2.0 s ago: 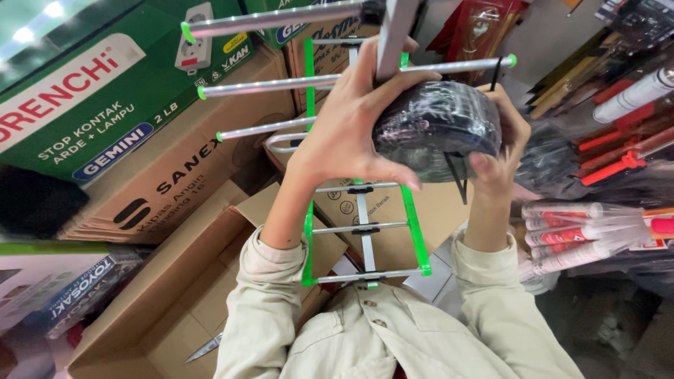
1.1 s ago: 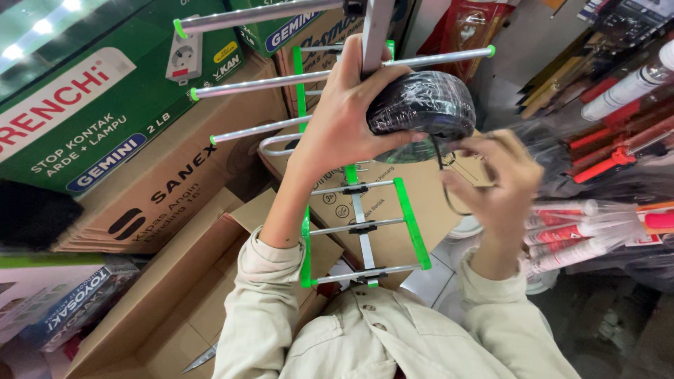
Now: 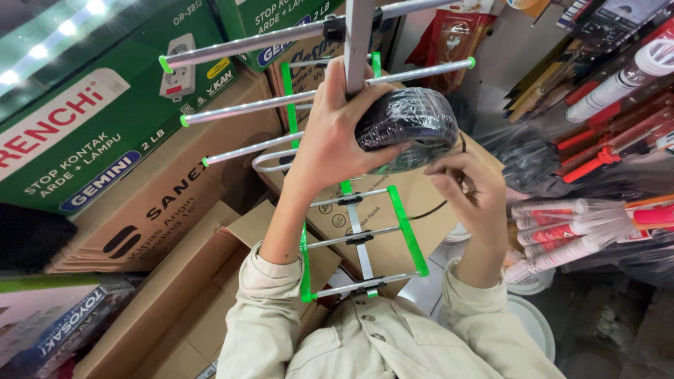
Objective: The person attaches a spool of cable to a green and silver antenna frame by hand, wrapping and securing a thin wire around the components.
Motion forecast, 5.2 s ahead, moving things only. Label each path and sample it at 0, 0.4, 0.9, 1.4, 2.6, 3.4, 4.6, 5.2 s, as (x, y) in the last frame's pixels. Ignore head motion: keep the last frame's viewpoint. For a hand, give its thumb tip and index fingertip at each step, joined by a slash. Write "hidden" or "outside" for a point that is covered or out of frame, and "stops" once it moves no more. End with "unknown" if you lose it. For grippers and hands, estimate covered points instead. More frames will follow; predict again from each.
plastic-wrapped black cable coil: (408, 128) (410, 130) (406, 127) (408, 129) (401, 121) (397, 110) (403, 124) (398, 121)
black zip tie: (453, 196) (470, 197) (488, 216) (499, 237) (468, 213) (469, 178) (471, 174) (484, 185)
left hand: (405, 147)/(394, 89) (406, 144)/(392, 86) (403, 141)/(386, 86) (405, 141)/(390, 88) (400, 131)/(379, 81) (393, 115)/(374, 72) (404, 134)/(386, 84) (398, 130)/(380, 81)
right hand: (439, 174)/(436, 169) (478, 167)/(499, 147) (482, 180)/(464, 148) (458, 175)/(464, 176) (439, 166)/(463, 183) (412, 119)/(433, 126) (455, 155)/(459, 154) (491, 179)/(506, 187)

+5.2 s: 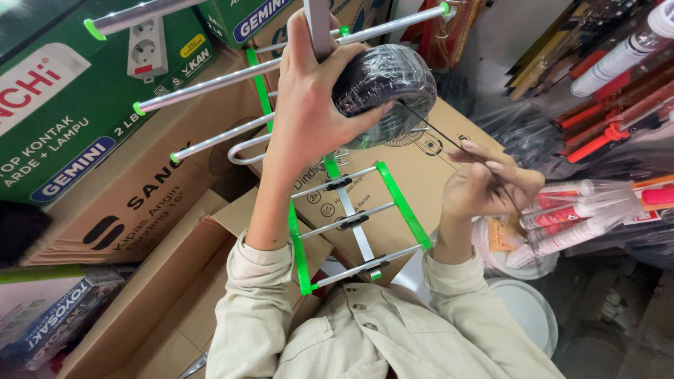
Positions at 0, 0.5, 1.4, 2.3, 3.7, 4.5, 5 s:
green and silver antenna: (324, 137) (326, 135) (325, 134) (323, 135) (325, 136) (325, 139) (321, 153)
plastic-wrapped black cable coil: (384, 95) (384, 96) (380, 96) (391, 86) (397, 89) (406, 99) (412, 133)
black zip tie: (479, 163) (452, 170) (436, 214) (454, 168) (467, 141) (444, 117) (471, 204)
left hand: (384, 104)/(362, 50) (383, 109)/(362, 54) (378, 108)/(356, 51) (386, 75)/(355, 38) (394, 79)/(358, 48) (406, 104)/(367, 53) (410, 167)/(391, 79)
right hand: (486, 156)/(502, 164) (445, 163)/(467, 169) (399, 178)/(426, 178) (420, 135)/(441, 132) (422, 96)/(431, 91) (412, 105)/(430, 110) (426, 161)/(446, 158)

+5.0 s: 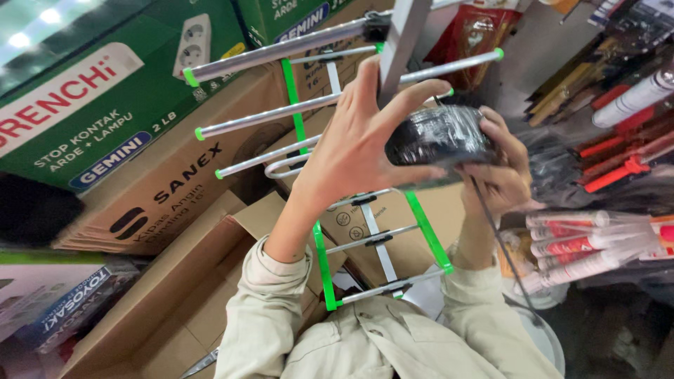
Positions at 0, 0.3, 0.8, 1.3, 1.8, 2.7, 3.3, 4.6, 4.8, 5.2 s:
plastic-wrapped black cable coil: (440, 142) (480, 197) (464, 149) (414, 112) (416, 113) (408, 123) (399, 129) (405, 148) (406, 148) (399, 150)
black zip tie: (490, 216) (538, 255) (537, 205) (470, 147) (477, 135) (461, 76) (433, 74) (453, 115) (443, 128) (411, 132)
left hand: (436, 174)/(429, 89) (395, 98)/(359, 55) (404, 49)/(410, 22) (380, 38)/(361, 13) (363, 48)/(358, 55) (360, 63)/(351, 67) (389, 79)/(382, 67) (407, 127)/(403, 112) (404, 128)/(395, 120) (397, 124)/(389, 117)
right hand: (450, 170)/(469, 169) (510, 206)/(528, 208) (497, 158)/(519, 153) (427, 116)/(450, 114) (462, 131)/(455, 112) (452, 84)/(460, 55) (433, 85)/(435, 57) (443, 113)/(444, 91) (436, 127)/(440, 103) (408, 137)/(416, 114)

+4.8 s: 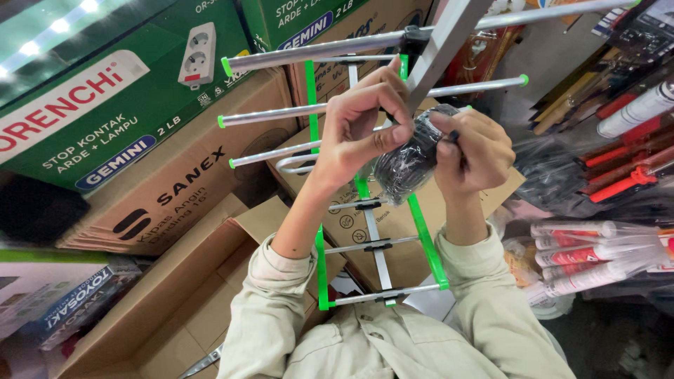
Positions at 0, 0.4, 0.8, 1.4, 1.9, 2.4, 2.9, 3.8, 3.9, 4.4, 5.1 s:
black zip tie: (448, 137) (415, 140) (415, 141) (410, 144) (413, 139) (419, 114) (421, 118) (416, 114) (419, 113) (416, 106) (419, 106)
left hand: (409, 136)/(400, 128) (402, 132)/(394, 125) (402, 136)/(392, 128) (398, 145)/(391, 132) (406, 141)/(397, 132) (418, 125)/(412, 106) (415, 130)/(417, 106) (413, 119)/(413, 100) (418, 117)/(416, 101) (423, 121)/(416, 97) (420, 112)/(413, 94)
right hand: (440, 135)/(444, 112) (413, 145)/(421, 122) (410, 143)/(419, 122) (404, 149)/(412, 130) (408, 137)/(415, 125) (416, 118)/(424, 111) (412, 121)/(422, 117) (426, 111)/(431, 107) (430, 113)/(436, 107) (432, 103)/(437, 104) (442, 102)/(447, 101)

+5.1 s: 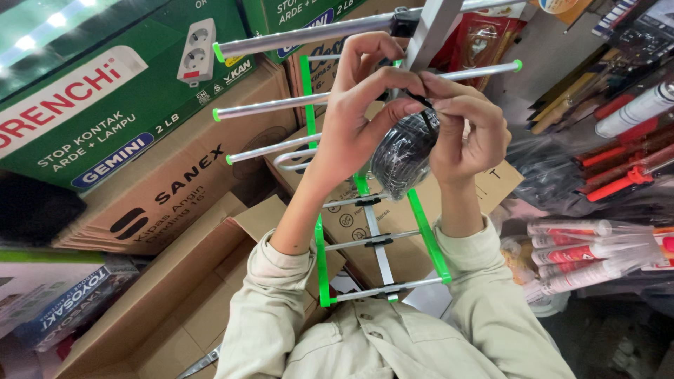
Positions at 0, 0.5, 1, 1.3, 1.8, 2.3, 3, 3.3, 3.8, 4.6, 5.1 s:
green and silver antenna: (358, 153) (358, 154) (359, 153) (358, 151) (363, 158) (371, 160) (369, 149) (365, 145) (365, 146) (370, 150) (376, 149)
plastic-wrapped black cable coil: (403, 153) (406, 153) (401, 148) (399, 154) (403, 175) (411, 186) (408, 167) (404, 158) (386, 175) (385, 189) (407, 180)
black zip tie: (422, 103) (423, 104) (417, 105) (403, 104) (411, 142) (420, 158) (419, 127) (407, 116) (377, 114) (394, 122) (420, 101)
left hand: (423, 110)/(416, 91) (421, 107)/(420, 86) (406, 98)/(413, 80) (398, 94)/(400, 80) (408, 129)/(410, 106) (425, 148)/(418, 134) (422, 115)/(418, 100) (404, 93)/(397, 84) (379, 79)/(384, 72) (388, 94)/(409, 73) (413, 66)/(430, 50)
right hand: (445, 100)/(451, 99) (453, 107)/(460, 104) (442, 100)/(443, 99) (431, 91)/(433, 88) (435, 107)/(441, 110) (446, 117)/(460, 121) (436, 98)/(448, 92) (410, 91)/(428, 75) (431, 90)/(438, 76) (423, 107)/(431, 80) (451, 106)/(451, 83)

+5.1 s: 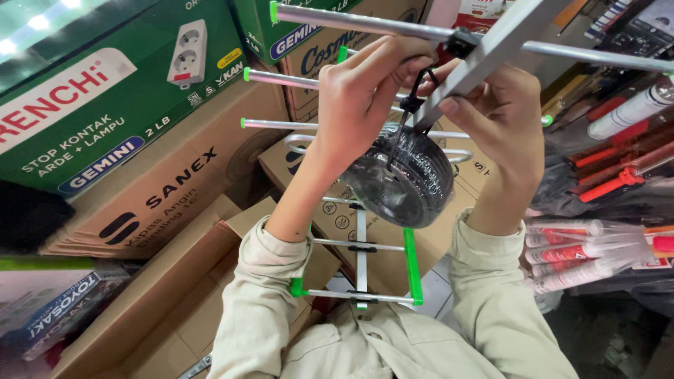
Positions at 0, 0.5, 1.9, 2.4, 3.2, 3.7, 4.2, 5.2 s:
green and silver antenna: (369, 145) (362, 144) (364, 146) (369, 147) (373, 139) (363, 139) (362, 142) (355, 142)
plastic-wrapped black cable coil: (400, 177) (396, 173) (383, 169) (417, 161) (431, 149) (412, 146) (413, 153) (418, 140)
black zip tie: (413, 97) (408, 106) (386, 109) (394, 95) (419, 82) (404, 77) (400, 84) (408, 79)
left hand: (406, 61)/(423, 44) (401, 76)/(416, 47) (388, 80)/(381, 70) (351, 81)/(343, 77) (360, 76)/(352, 62) (390, 72)/(387, 66) (379, 76)/(381, 68) (391, 73)/(392, 62)
right hand: (444, 102)/(444, 78) (433, 96)/(442, 57) (394, 98)/(389, 76) (399, 106)/(398, 91) (429, 85)/(434, 76) (405, 90)/(412, 73) (412, 89)/(419, 87) (417, 78)/(416, 62)

